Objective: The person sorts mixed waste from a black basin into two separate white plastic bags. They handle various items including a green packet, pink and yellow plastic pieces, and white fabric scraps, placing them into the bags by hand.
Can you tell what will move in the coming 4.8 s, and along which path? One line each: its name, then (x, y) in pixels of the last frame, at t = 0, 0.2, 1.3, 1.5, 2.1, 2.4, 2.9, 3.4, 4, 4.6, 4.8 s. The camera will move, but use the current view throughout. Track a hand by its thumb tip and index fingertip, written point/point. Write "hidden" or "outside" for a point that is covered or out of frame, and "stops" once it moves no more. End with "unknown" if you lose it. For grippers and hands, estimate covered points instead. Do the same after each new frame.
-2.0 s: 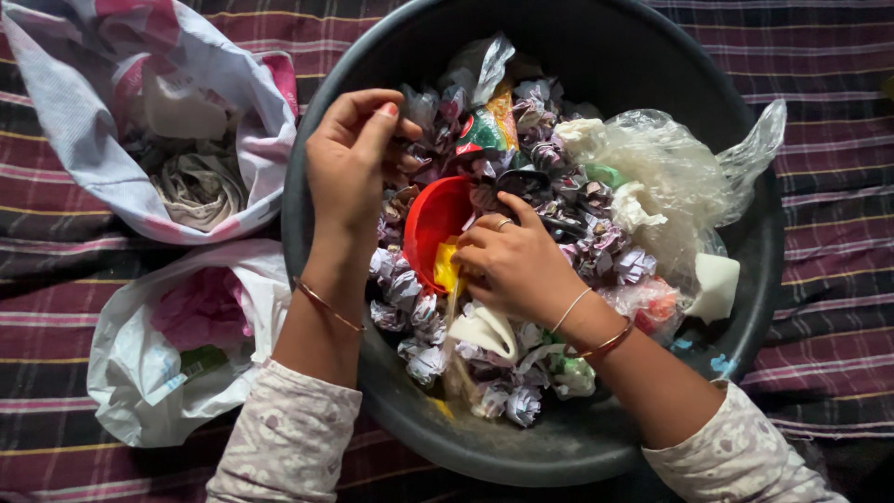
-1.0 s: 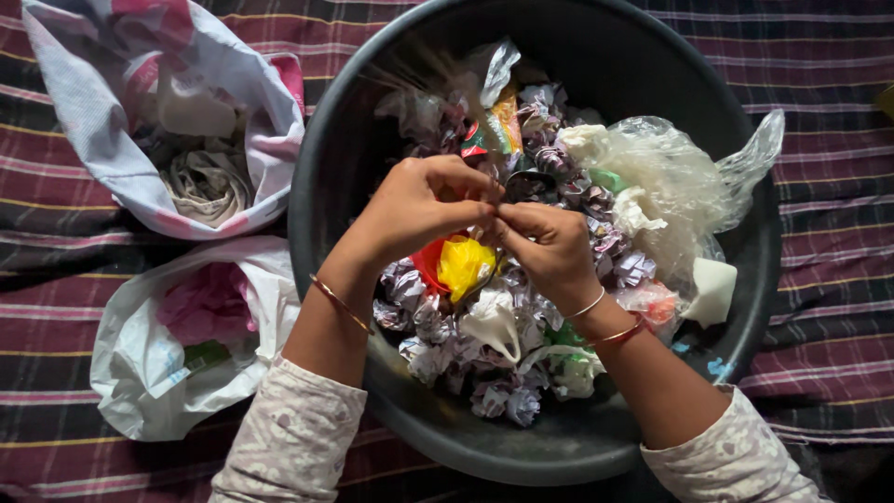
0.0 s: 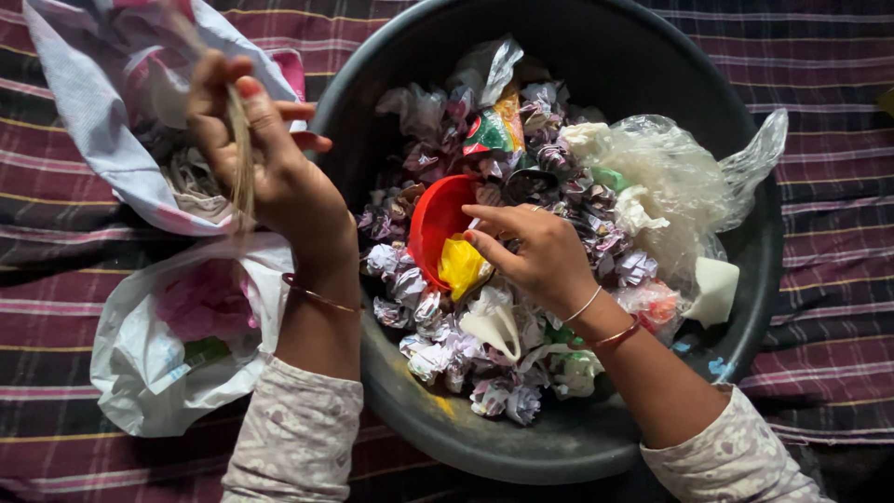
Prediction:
dry grass stalk: (240, 147) (217, 138) (156, 160) (159, 140) (168, 94) (171, 80) (176, 78) (194, 79) stops
white fabric scrap: (492, 324) (492, 324) (492, 324) (492, 324) (492, 324) (492, 324) (492, 324) (492, 324) (492, 324) (511, 308) (549, 226)
left hand: (246, 91)/(224, 63) (221, 107)/(193, 78) (227, 118)/(223, 94) (205, 152)/(195, 121) (124, 133)/(119, 134) (111, 83)/(108, 87) (194, 127)/(173, 126) (434, 214)/(436, 203) (475, 188)/(476, 183) (485, 177)/(481, 174) (504, 168)/(494, 164)
right hand: (471, 239)/(467, 209) (471, 240)/(466, 209) (471, 238)/(467, 217) (476, 235)/(471, 217) (480, 231)/(476, 217) (481, 230)/(476, 216) (483, 229)/(478, 214) (502, 225)/(482, 175) (490, 264)/(507, 256) (511, 299)/(494, 275) (556, 227)/(530, 181)

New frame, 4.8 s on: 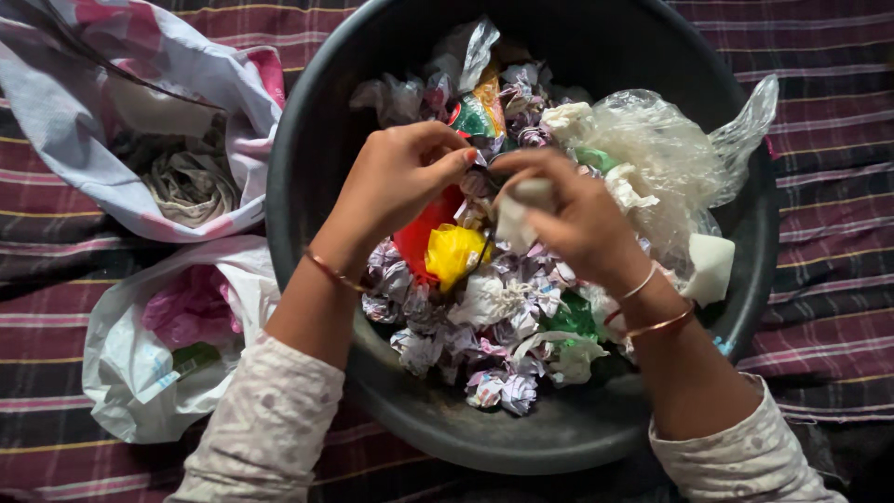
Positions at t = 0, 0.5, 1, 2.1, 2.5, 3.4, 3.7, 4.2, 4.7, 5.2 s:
white fabric scrap: (521, 212) (529, 191) (512, 172) (498, 177) (492, 177) (490, 177) (488, 160) (179, 66) hidden hidden
white bag with pink print: (144, 115) (144, 115) (144, 115) (144, 115) (144, 115) (144, 115) (144, 115) (144, 115) (138, 109) (160, 128)
left hand: (471, 155)/(463, 151) (503, 187)/(504, 192) (492, 177)/(491, 181) (489, 176)/(490, 158) (488, 182)/(491, 170) (490, 196)/(490, 169) (477, 171)/(476, 149) (200, 61)/(186, 51) (172, 103)/(203, 99) (214, 142)/(231, 126)
right hand: (530, 214)/(499, 167) (527, 188)/(521, 123) (544, 161)/(513, 129) (509, 184)/(502, 151) (515, 187)/(508, 165) (500, 189)/(500, 141) (500, 189)/(502, 128) (473, 211)/(466, 187) (473, 217)/(470, 194) (474, 228)/(481, 216)

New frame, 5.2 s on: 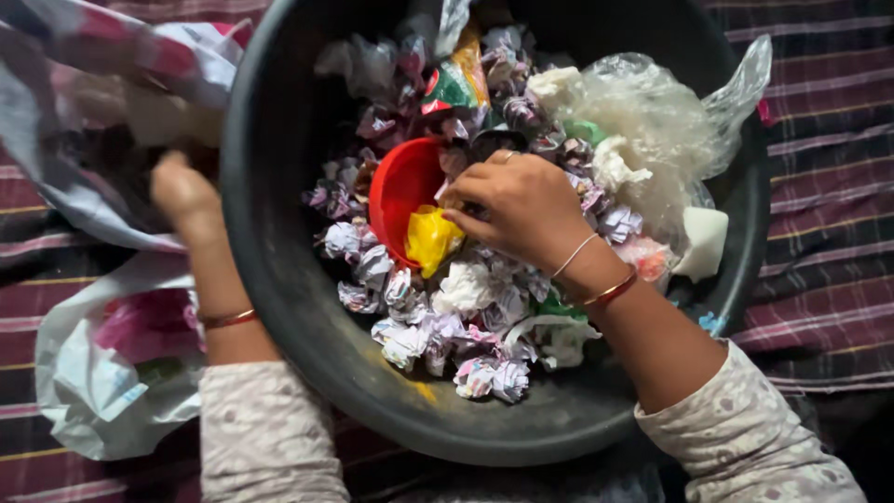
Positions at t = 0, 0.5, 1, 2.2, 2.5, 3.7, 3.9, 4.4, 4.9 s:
crumpled yellow plastic: (432, 238) (432, 238) (432, 238) (435, 224) (428, 176) (462, 144) (461, 160) (473, 148) (462, 144)
white bag with pink print: (112, 119) (105, 136) (94, 136) stops
left hand: (172, 132)/(190, 115) (23, 163)/(45, 145) outside (427, 197)/(437, 166) (399, 159)/(406, 138) (420, 168)/(458, 96) (435, 167)/(475, 123) (477, 173)/(480, 127) (437, 154)/(470, 86)
right hand: (448, 216)/(455, 204) (452, 210)/(450, 197) (450, 206)/(452, 194) (470, 191)/(458, 171) (459, 201)/(448, 124) (508, 160)/(480, 84) (484, 201)/(468, 78) (484, 156)/(474, 125) (466, 189)/(482, 87)

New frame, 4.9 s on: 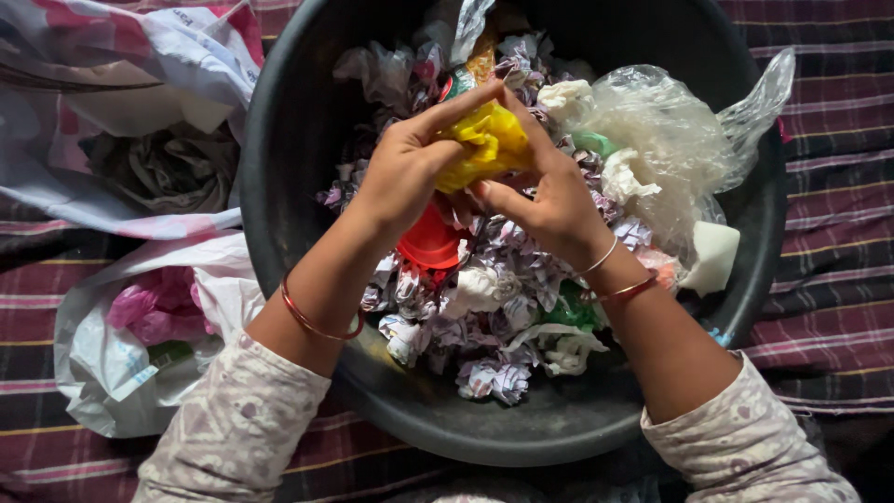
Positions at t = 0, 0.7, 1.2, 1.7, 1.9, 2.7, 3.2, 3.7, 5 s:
crumpled yellow plastic: (483, 144) (484, 140) (198, 55) (169, 77) (181, 85) (166, 90) (155, 94) (104, 312) (210, 301)
white bag with pink print: (126, 119) (126, 119) (126, 119) (134, 113) (134, 109) (71, 121) (156, 116) (131, 133) (131, 133)
plain white plastic bag: (155, 333) (155, 333) (155, 333) (155, 333) (155, 333) (155, 333) (155, 333) (155, 333) (98, 334)
left hand: (456, 153)/(494, 86) (492, 161)/(482, 84) (179, 103)/(144, 35) (143, 98)/(125, 85) (157, 127)/(164, 124) (178, 66)/(159, 41) (86, 89)/(76, 84) (44, 321)/(45, 303) (225, 328)/(229, 320)
right hand: (484, 189)/(506, 87) (507, 162)/(501, 99) (484, 175)/(477, 146) (487, 170)/(473, 148) (488, 166)/(476, 147) (487, 162)/(474, 147) (488, 162)/(475, 147) (481, 168)/(473, 152) (191, 317)/(149, 243)

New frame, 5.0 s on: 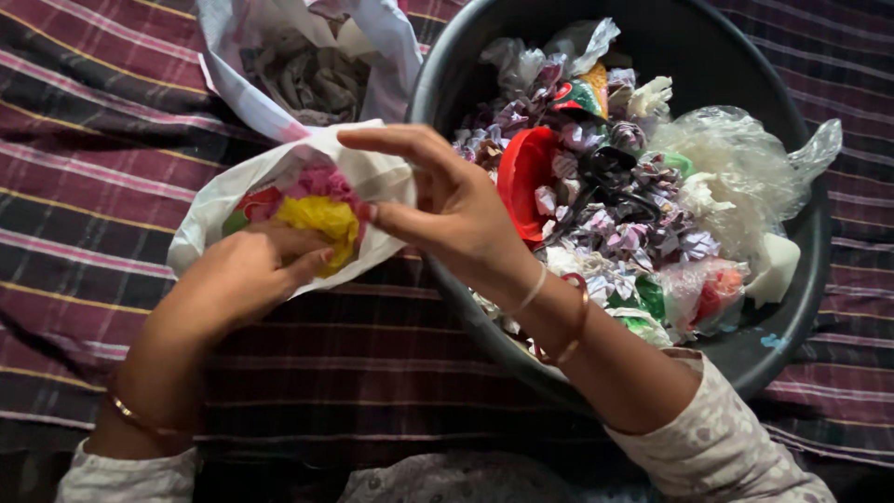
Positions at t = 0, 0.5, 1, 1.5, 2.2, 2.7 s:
crumpled yellow plastic: (320, 228) (287, 237) (285, 254) stops
red plastic lid: (527, 182) (527, 182) (527, 182) (531, 198) (565, 162) (540, 194)
plain white plastic bag: (293, 210) (285, 219) (285, 234) stops
left hand: (323, 258)/(317, 255) (280, 276)/(246, 278) (430, 213)/(414, 220) (528, 171)/(518, 158) (542, 152)/(547, 137) (517, 212)/(525, 197)
right hand: (371, 216)/(350, 143) (343, 259)/(370, 225) (533, 194)/(523, 179) (587, 185)/(589, 166) (587, 182)/(591, 167) (615, 167)/(591, 144)

